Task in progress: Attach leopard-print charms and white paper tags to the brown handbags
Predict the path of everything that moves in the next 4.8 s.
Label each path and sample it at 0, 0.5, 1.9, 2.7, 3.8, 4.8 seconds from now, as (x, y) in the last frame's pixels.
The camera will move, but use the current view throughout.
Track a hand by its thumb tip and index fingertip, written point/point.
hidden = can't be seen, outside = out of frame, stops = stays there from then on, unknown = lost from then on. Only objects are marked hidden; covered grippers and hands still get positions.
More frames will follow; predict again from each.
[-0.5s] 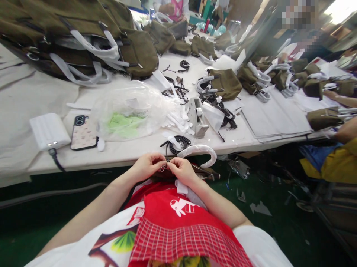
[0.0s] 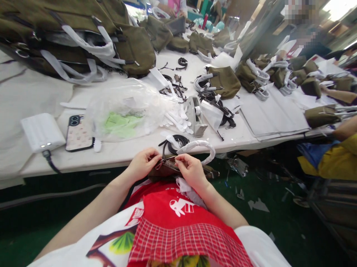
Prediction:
left hand: (162, 156)/(159, 161) (171, 156)/(167, 158) (173, 164)/(172, 168) (172, 166)/(171, 171) (173, 163)/(170, 168) (175, 162)/(172, 168)
right hand: (177, 161)/(175, 160) (178, 161)/(175, 161) (172, 167)/(170, 167) (170, 169)/(169, 172) (173, 166)/(169, 169) (173, 164)/(170, 167)

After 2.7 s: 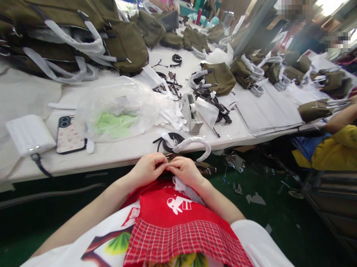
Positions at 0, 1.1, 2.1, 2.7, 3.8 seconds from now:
left hand: (168, 164)/(166, 170) (168, 162)/(166, 167) (170, 161)/(167, 166) (170, 161)/(168, 166) (167, 141)/(164, 137)
right hand: (166, 168)/(165, 171) (168, 165)/(165, 168) (169, 163)/(166, 166) (172, 162)/(170, 165) (178, 166)/(177, 164)

